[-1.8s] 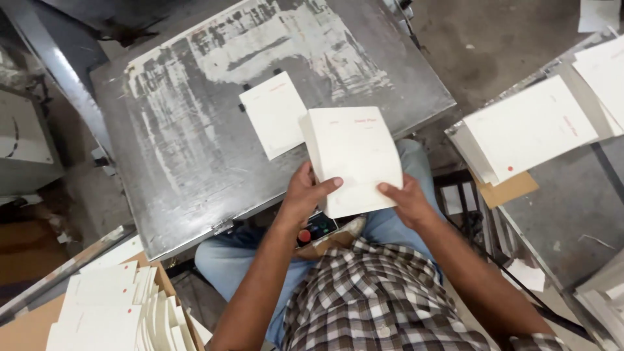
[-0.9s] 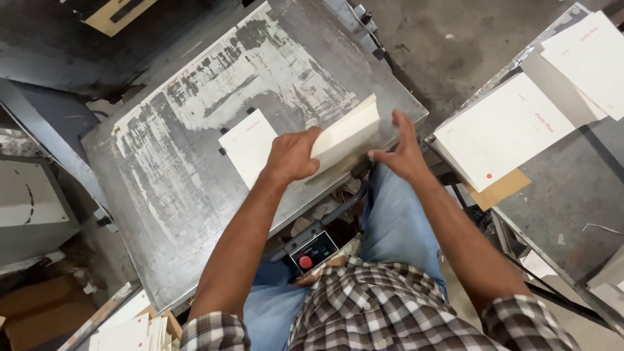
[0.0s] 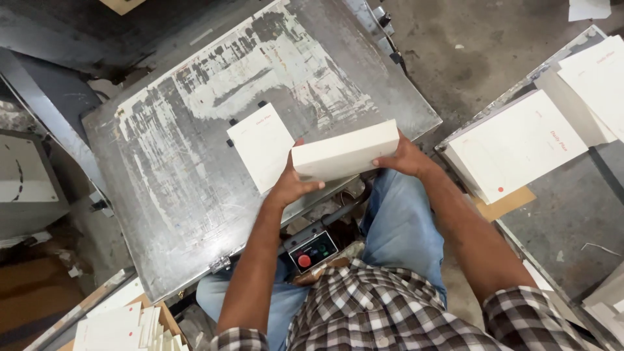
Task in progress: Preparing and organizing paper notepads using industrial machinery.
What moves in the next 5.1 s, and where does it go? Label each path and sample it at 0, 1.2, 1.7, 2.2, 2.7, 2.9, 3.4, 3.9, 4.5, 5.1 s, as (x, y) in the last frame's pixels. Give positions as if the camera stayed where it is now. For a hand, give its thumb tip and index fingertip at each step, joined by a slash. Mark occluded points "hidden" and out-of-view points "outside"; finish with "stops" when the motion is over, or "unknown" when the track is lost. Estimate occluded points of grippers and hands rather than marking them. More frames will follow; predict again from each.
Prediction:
thick stack of white printed sheets: (345, 154) (353, 139) (361, 127) (360, 132) (361, 129) (362, 131) (353, 128) (402, 109) (550, 139) (549, 143)
left hand: (323, 184)/(300, 141) (330, 159)/(312, 130) (339, 157)/(321, 134) (335, 154)/(317, 129) (338, 155)/(321, 130) (337, 156)/(322, 131) (336, 155)/(323, 138) (376, 148)/(370, 136) (497, 169)/(492, 163) (483, 171)/(480, 167)
right hand: (375, 164)/(382, 126) (378, 147)/(385, 127) (380, 135)/(395, 116) (382, 141)/(395, 120) (384, 139)/(391, 123) (385, 141)/(388, 129) (386, 135)/(393, 119) (433, 110)/(453, 88) (560, 135)/(596, 106) (543, 140)/(577, 100)

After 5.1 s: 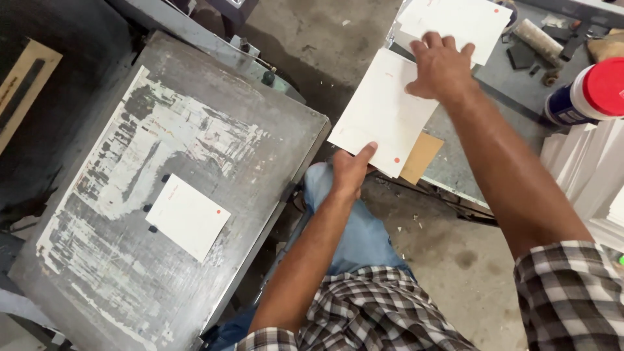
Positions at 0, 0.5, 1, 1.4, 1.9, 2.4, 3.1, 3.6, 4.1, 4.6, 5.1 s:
thick stack of white printed sheets: (388, 110) (386, 110) (406, 75) stops
white printed sheet: (187, 216) (187, 216) (187, 216) (185, 201) (177, 194) (102, 277) outside hidden hidden hidden hidden
left hand: (373, 145)/(373, 141) (361, 152)/(364, 148) (295, 242)/(292, 234) (222, 228)/(212, 226) (198, 218)/(197, 218) outside outside outside unknown
right hand: (409, 92)/(416, 45) (388, 107)/(386, 83) (381, 106)/(391, 82) (364, 145)/(369, 124) (336, 189)/(334, 176) (316, 204)/(311, 193) (286, 226)/(279, 216) (314, 209)/(307, 201) (384, 145)/(394, 107) (402, 125)/(403, 111) (401, 125)/(407, 111)

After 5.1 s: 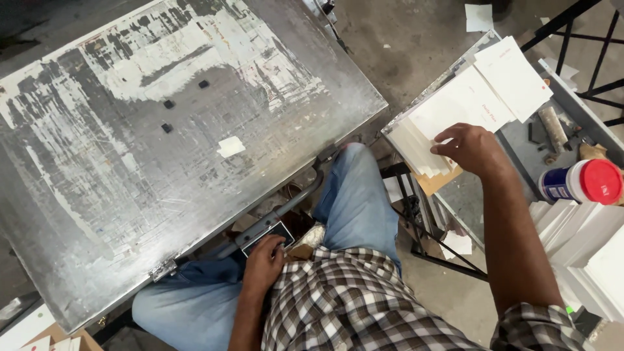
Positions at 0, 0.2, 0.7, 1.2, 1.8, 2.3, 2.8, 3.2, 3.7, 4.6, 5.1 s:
white printed sheet: (464, 108) (464, 106) (428, 99) (249, 182) (244, 164) (246, 164) (240, 127) (230, 135) (224, 124) (212, 117) (207, 121)
left hand: (281, 248)/(283, 239) (283, 248)/(284, 239) (274, 221)/(271, 208) (212, 206)/(213, 197) (213, 191)/(213, 183) (213, 190)/(212, 183) (217, 198)/(205, 185) (288, 239)/(285, 233) (275, 250)/(274, 242) (293, 246)/(289, 238) (298, 249)/(296, 239)
right hand: (434, 149)/(441, 140) (435, 146)/(442, 139) (451, 108)/(450, 107) (304, 162)/(302, 160) (277, 150)/(273, 148) (281, 152)/(277, 145) (282, 138)/(278, 134) (273, 145)/(252, 137) (260, 140)/(245, 131) (257, 131)/(236, 121) (254, 133)/(233, 123)

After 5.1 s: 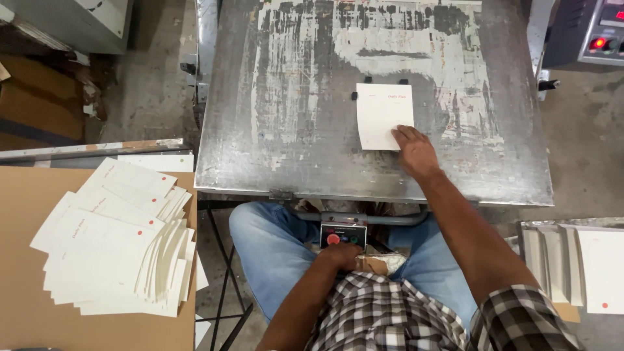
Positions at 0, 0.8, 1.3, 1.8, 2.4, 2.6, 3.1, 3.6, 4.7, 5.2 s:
white printed sheet: (385, 116) (386, 114) (385, 115) (384, 116) (393, 76) (406, 10) hidden hidden (387, 129) (369, 139)
white printed sheet: hidden hidden hidden hidden hidden hidden outside outside outside (453, 136)
left hand: (358, 265)/(360, 255) (369, 250)/(358, 253) (371, 248)/(357, 251) (373, 250)/(360, 249) (387, 274)/(381, 255) (384, 266)/(381, 256) (367, 278)/(362, 264) (347, 262)/(348, 245) (374, 171)/(378, 150) (322, 150)/(324, 147)
right hand: (405, 149)/(396, 130) (400, 150)/(395, 128) (399, 157)/(398, 128) (382, 144)/(397, 118) (395, 82)/(415, 64) (389, 118)/(399, 108) (555, 258)/(578, 253) (571, 272)/(595, 263) outside (467, 188)/(455, 169)

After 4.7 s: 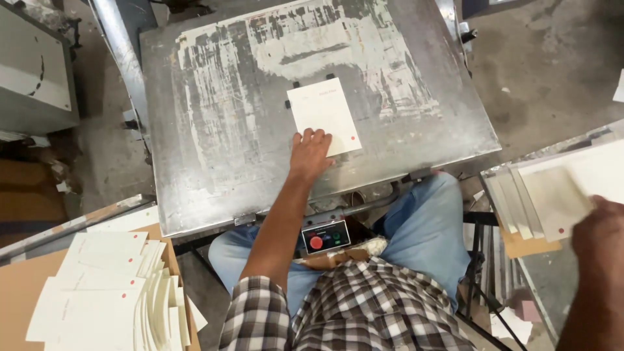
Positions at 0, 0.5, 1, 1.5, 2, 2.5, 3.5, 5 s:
white printed sheet: (324, 117) (300, 130) (41, 316) (78, 329) (82, 322) stops
white printed sheet: (597, 180) (383, 107) (326, 121) (330, 125) (332, 125) (330, 27) hidden (230, 151)
white printed sheet: hidden hidden hidden hidden hidden hidden (605, 210) (375, 139)
left hand: (330, 160)/(328, 139) (267, 152)/(267, 149) (23, 333)/(23, 349) (126, 321)/(120, 327) (206, 291)/(194, 283) (309, 252)/(311, 239) (311, 260)/(314, 249) (202, 164)/(203, 159)
right hand: (607, 215)/(605, 206) (413, 153)/(396, 138) (355, 152)/(338, 140) (348, 161)/(339, 141) (325, 141)/(335, 114) (342, 92)/(346, 67) (536, 237)/(557, 220) (408, 175)/(388, 159)

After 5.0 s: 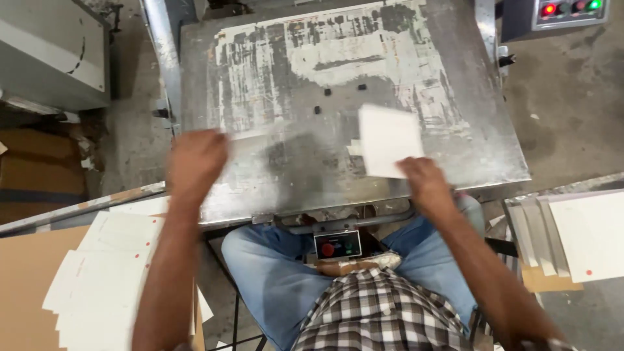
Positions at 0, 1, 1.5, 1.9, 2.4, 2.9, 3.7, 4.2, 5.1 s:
white printed sheet: (249, 139) (80, 310) (117, 285) (117, 285) (117, 285) (117, 285) (117, 285) (117, 285) hidden
white printed sheet: (391, 141) (342, 130) (344, 137) (351, 71) (351, 71) (351, 71) (351, 71) (347, 123) (80, 314)
white printed sheet: hidden hidden hidden hidden (614, 231) (623, 227) (611, 220) outside (341, 130)
left hand: (220, 151)/(221, 146) (136, 310)/(138, 317) (169, 293)/(155, 291) (273, 249)/(272, 238) (310, 248)/(312, 241) (303, 249)/(305, 241) (368, 132)/(367, 128) (343, 161)/(344, 159) (116, 329)/(116, 337)
right hand: (421, 181)/(403, 163) (365, 163)/(353, 150) (341, 155)/(349, 135) (382, 139)/(384, 120) (533, 251)/(580, 235) (562, 255)/(582, 236) (577, 252)/(573, 245) outside (366, 162)/(351, 148)

